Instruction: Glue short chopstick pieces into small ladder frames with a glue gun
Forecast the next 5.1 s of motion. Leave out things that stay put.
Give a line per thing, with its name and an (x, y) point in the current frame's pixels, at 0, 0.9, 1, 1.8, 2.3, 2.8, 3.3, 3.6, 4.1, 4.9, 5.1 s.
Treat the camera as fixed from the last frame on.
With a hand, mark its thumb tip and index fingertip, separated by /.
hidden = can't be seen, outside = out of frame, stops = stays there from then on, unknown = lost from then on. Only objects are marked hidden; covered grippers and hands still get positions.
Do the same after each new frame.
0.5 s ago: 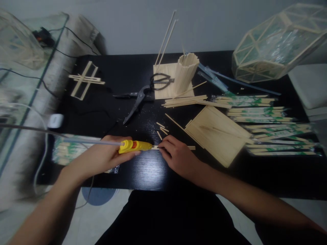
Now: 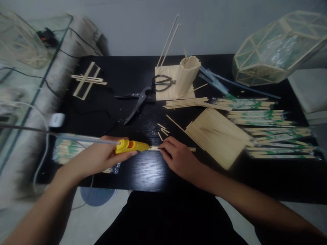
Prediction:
yellow hot glue gun: (131, 146) (127, 148) (127, 148) (115, 123) (108, 107) (134, 98) (134, 101) stops

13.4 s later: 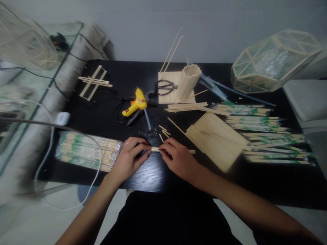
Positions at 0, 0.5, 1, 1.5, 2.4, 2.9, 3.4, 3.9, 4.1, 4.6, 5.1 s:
left hand: (148, 151)/(151, 149) (149, 151)/(151, 149) (149, 150)/(151, 149) (149, 150)/(151, 148) (149, 150)/(151, 149) (150, 150)/(153, 148) (150, 151)/(153, 148) (150, 150)/(153, 147) (150, 151)/(153, 148) (151, 152)/(153, 148) (161, 154)/(159, 151)
right hand: (162, 151)/(158, 152) (161, 150)/(158, 152) (161, 150)/(158, 152) (161, 150)/(158, 152) (161, 150)/(158, 153) (161, 150)/(159, 153) (160, 150)/(160, 153) (163, 151)/(162, 151) (167, 151)/(165, 151) (168, 152)/(165, 154) (174, 153)/(172, 155)

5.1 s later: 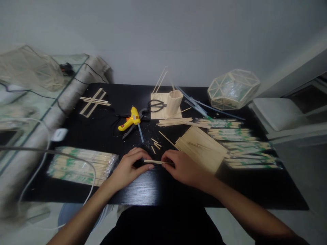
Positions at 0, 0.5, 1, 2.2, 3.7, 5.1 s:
narrow chopstick ladder frame: (162, 163) (175, 148) (176, 152) (173, 150) (171, 148) (171, 146)
left hand: (153, 165)/(151, 163) (174, 154)/(172, 143) (172, 153)/(170, 153) (170, 151)/(167, 152) (168, 148)/(166, 150) (166, 147)/(166, 148)
right hand: (165, 164)/(163, 166) (176, 150)/(175, 150) (177, 153)/(175, 154) (176, 150)/(173, 151) (174, 150)/(172, 150) (174, 149)/(172, 148)

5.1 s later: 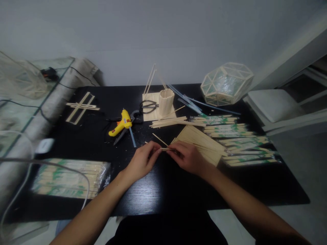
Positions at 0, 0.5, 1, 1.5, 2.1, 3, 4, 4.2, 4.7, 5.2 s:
narrow chopstick ladder frame: (166, 149) (165, 152) (165, 150) (156, 144) (151, 141) (159, 142) (164, 153) (164, 152) (165, 155) (164, 152)
left hand: (160, 150)/(160, 151) (162, 154)/(163, 154) (160, 151)/(160, 152) (140, 136)/(139, 139) (135, 134)/(135, 138) (148, 138)/(144, 144) (159, 149)/(158, 151) (159, 148)/(156, 151) (164, 154)/(160, 158) (162, 147)/(156, 154)
right hand: (168, 152)/(167, 151) (168, 153)/(167, 154) (168, 152)/(167, 152) (169, 151)/(167, 151) (168, 149)/(169, 152) (173, 142)/(175, 146) (165, 157)/(165, 155) (166, 156)/(165, 154) (165, 157)/(165, 159) (165, 156)/(166, 157)

